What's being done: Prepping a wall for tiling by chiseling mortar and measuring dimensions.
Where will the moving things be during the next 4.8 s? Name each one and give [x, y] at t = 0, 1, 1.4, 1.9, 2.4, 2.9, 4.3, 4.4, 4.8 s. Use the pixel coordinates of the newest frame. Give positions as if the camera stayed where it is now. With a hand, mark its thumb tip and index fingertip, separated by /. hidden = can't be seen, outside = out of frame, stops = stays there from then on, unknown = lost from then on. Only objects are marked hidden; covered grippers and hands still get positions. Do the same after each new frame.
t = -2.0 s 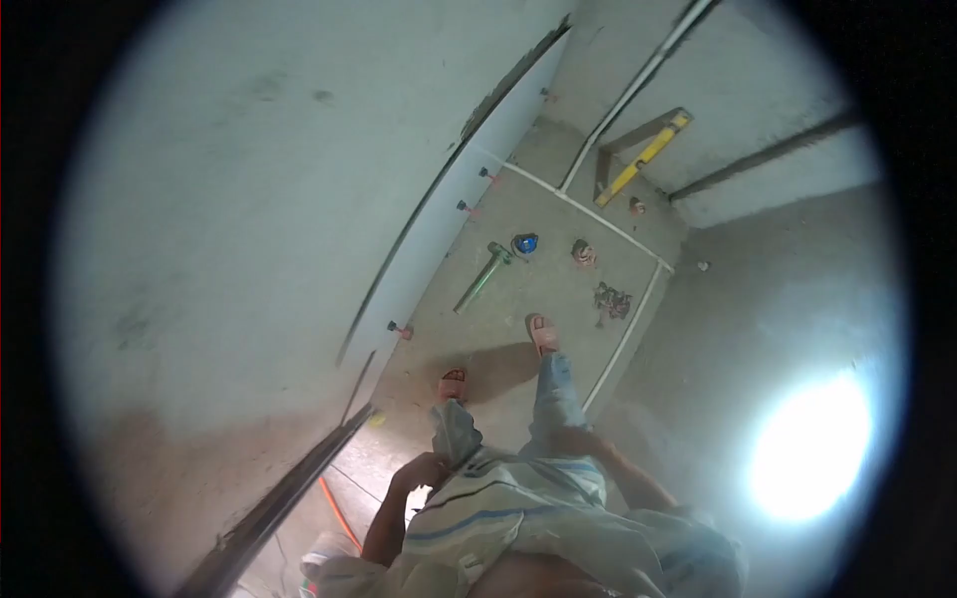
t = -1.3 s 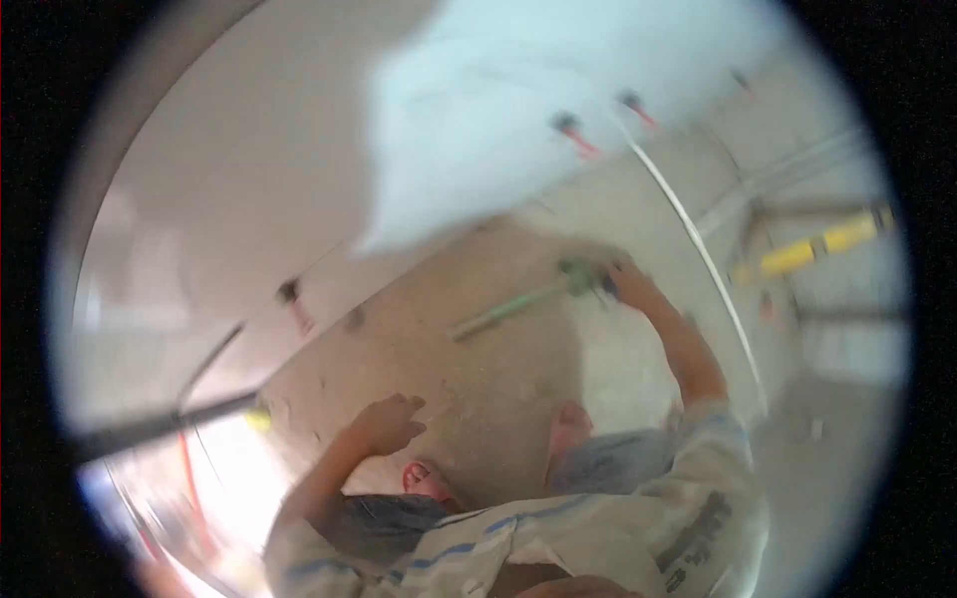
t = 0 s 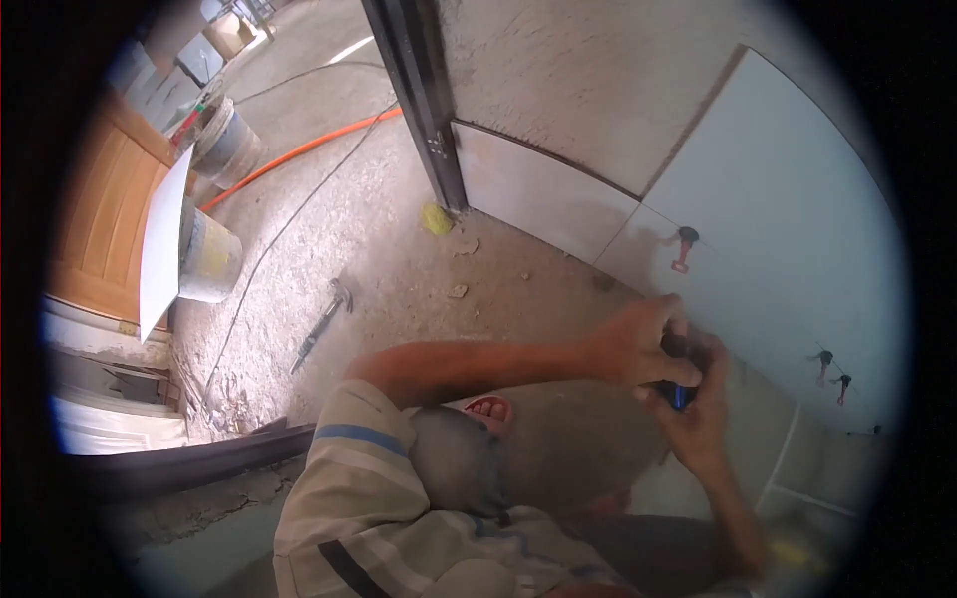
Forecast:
blue tape measure with yellow blade: [680, 380] [663, 218] [641, 196] [630, 188] [624, 186] [613, 188] [645, 410] [645, 416] [653, 442]
left hand: [682, 378]/[673, 340] [547, 154]/[556, 165] [520, 136]/[527, 145] [508, 131]/[516, 142] [507, 132]/[516, 141] [504, 133]/[508, 146] [520, 374]/[524, 349] [527, 366]/[535, 337] [362, 413]/[344, 405]
right hand: [642, 395]/[693, 337] [777, 351]/[778, 344] [765, 315]/[769, 310] [760, 304]/[764, 299] [760, 309]/[765, 302] [756, 307]/[763, 301] [628, 435]/[641, 423] [632, 424]/[641, 415] [702, 422]/[712, 415]

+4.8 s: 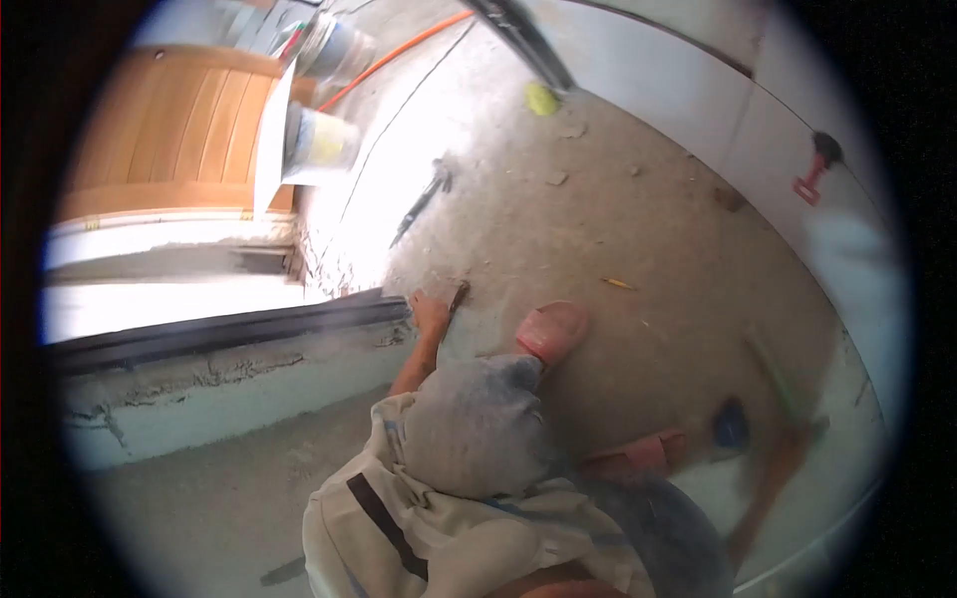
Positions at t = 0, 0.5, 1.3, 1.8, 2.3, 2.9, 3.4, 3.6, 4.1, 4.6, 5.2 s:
dark steel chisel: [456, 300] [448, 289] [541, 96] [519, 22] [504, 19] [510, 17] [519, 16] [519, 12] [529, 17] [544, 21] [528, 18]
steel claw hammer: [422, 203] [422, 203] [423, 209] [419, 187] [468, 201] [416, 167] [407, 130] [403, 130] [397, 155] [421, 186] [437, 188]
left hand: [449, 293]/[433, 284] [456, 309]/[451, 306] [444, 210]/[430, 196] [426, 198]/[428, 206] [476, 232]/[469, 221] [461, 184]/[440, 157] [457, 143]/[440, 136] [456, 145]/[439, 134] [455, 144]/[430, 126] [470, 207]/[444, 184] [489, 199]/[464, 175]
right hand: [797, 426]/[813, 422] [683, 378]/[688, 363] [544, 109]/[547, 118] [507, 12]/[518, 25] [496, 11]/[509, 24] [495, 5]/[506, 14] [502, 4]/[512, 12] outside/[508, 9] outside/[513, 7] [518, 7]/[525, 12] [505, 3]/[511, 10]

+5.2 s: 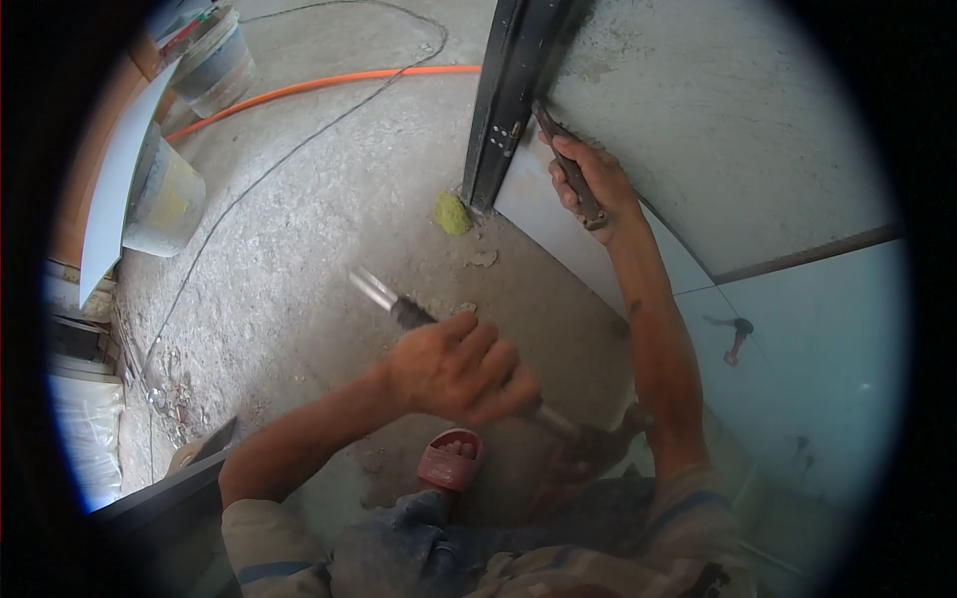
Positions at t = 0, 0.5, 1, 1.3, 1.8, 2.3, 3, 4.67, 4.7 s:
steel claw hammer: [501, 381] [476, 291] [471, 333] [486, 354] [483, 307] [463, 267] [460, 357] [476, 308] [474, 315]
left hand: [518, 379]/[499, 353] [512, 327]/[490, 307] [501, 354]/[478, 321] [513, 359]/[494, 331] [516, 333]/[481, 306] [504, 302]/[465, 272] [499, 384]/[460, 355] [499, 317]/[452, 292] [500, 326]/[451, 299]
right hand: [562, 140]/[547, 142] [564, 140]/[547, 140] [563, 140]/[549, 141] [564, 138]/[550, 139] [568, 133]/[556, 134] [564, 136]/[554, 139] [561, 137]/[549, 143] [562, 120]/[553, 130] [562, 118]/[553, 128]

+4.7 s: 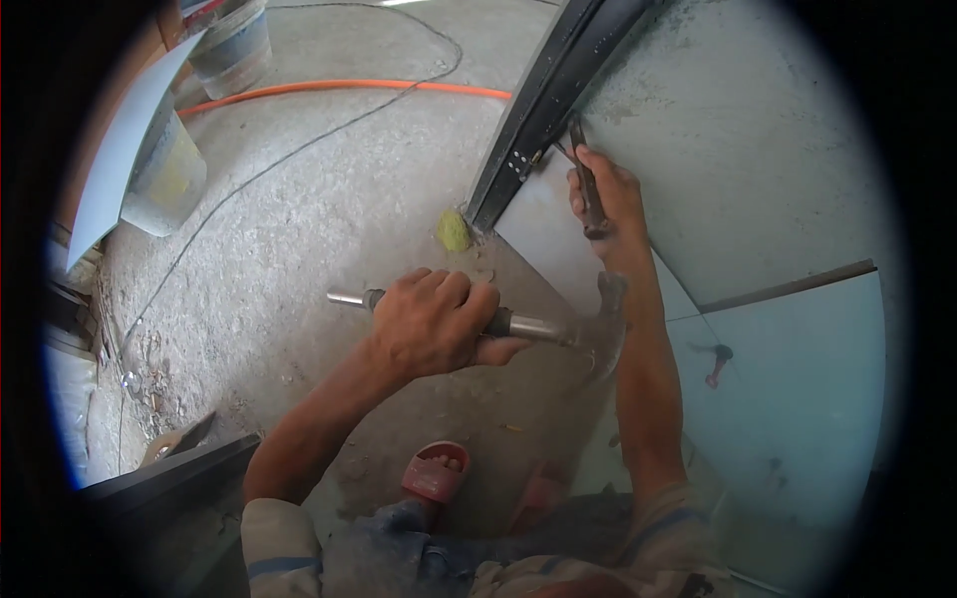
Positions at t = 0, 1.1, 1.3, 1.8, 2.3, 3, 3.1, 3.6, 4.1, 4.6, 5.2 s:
dark steel chisel: [586, 179] [587, 171] [593, 176] [594, 169] [601, 167] [604, 162] [599, 163] [601, 159] [616, 149] [604, 198] [596, 193]
steel claw hammer: [490, 321] [473, 288] [475, 311] [515, 387] [511, 345] [513, 341] [521, 387] [501, 270] [527, 308] [471, 359] [508, 316]
left hand: [514, 334]/[471, 305] [504, 318]/[455, 284] [499, 330]/[452, 298] [534, 398]/[495, 357] [537, 357]/[498, 315] [539, 365]/[489, 326] [545, 382]/[498, 338] [533, 330]/[490, 292] [553, 350]/[504, 306] [500, 379]/[461, 356] [541, 339]/[512, 309]
right hand: [582, 150]/[570, 157] [580, 139]/[575, 153] [585, 142]/[579, 157] [588, 134]/[583, 150] [592, 131]/[580, 139] [598, 127]/[595, 145] [593, 127]/[590, 146] [597, 125]/[588, 136] [609, 117]/[603, 135] [598, 175]/[586, 179] [587, 162]/[577, 169]

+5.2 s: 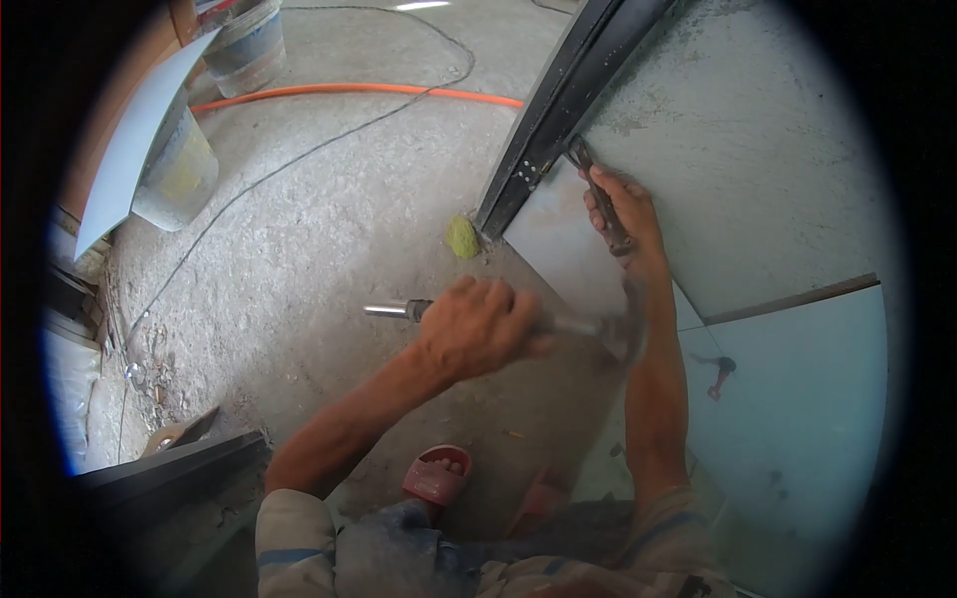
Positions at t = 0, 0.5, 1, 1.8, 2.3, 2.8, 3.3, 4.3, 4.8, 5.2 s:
dark steel chisel: [601, 199] [607, 206] [589, 196] [588, 203] [586, 192] [585, 192] [588, 190] [582, 193] [585, 195] [590, 196]
steel claw hammer: [511, 320] [501, 379] [516, 357] [513, 316] [528, 391] [519, 373] [503, 312] [505, 281] [495, 349] [503, 301]
left hand: [544, 343]/[515, 313] [531, 398]/[497, 369] [536, 369]/[506, 337] [539, 336]/[500, 309] [552, 409]/[519, 370] [539, 390]/[508, 359] [535, 356]/[504, 322] [533, 322]/[496, 293] [522, 370]/[478, 342] [541, 343]/[507, 314]

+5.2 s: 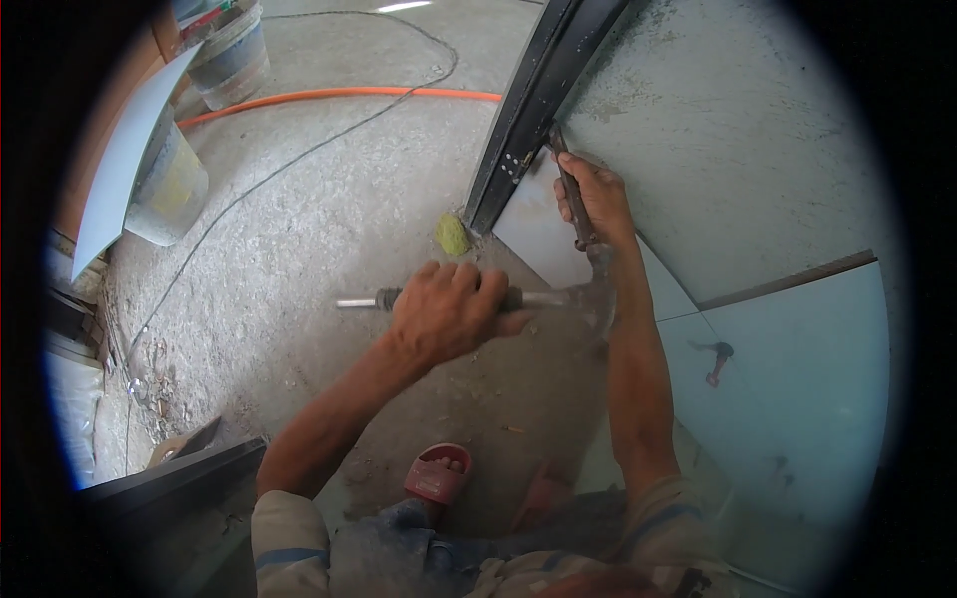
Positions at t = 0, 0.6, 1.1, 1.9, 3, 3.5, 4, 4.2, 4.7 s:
dark steel chisel: [571, 190] [564, 190] [568, 188] [570, 183] [695, 75] outside outside outside outside
steel claw hammer: [486, 300] [463, 290] [490, 341] [499, 369] [446, 332] [428, 328] [388, 301] [407, 289] [550, 29]
left hand: [526, 341]/[490, 314] [503, 334]/[459, 307] [510, 350]/[471, 314] [516, 371]/[471, 338] [482, 355]/[434, 332] [445, 335]/[411, 340] [372, 328]/[352, 343] [382, 306]/[360, 324] [543, 41]/[500, 84]
right hand: [564, 156]/[556, 168] [556, 155]/[549, 169] [559, 152]/[552, 165] [564, 146]/[556, 158] [691, 23]/[672, 36] outside unknown

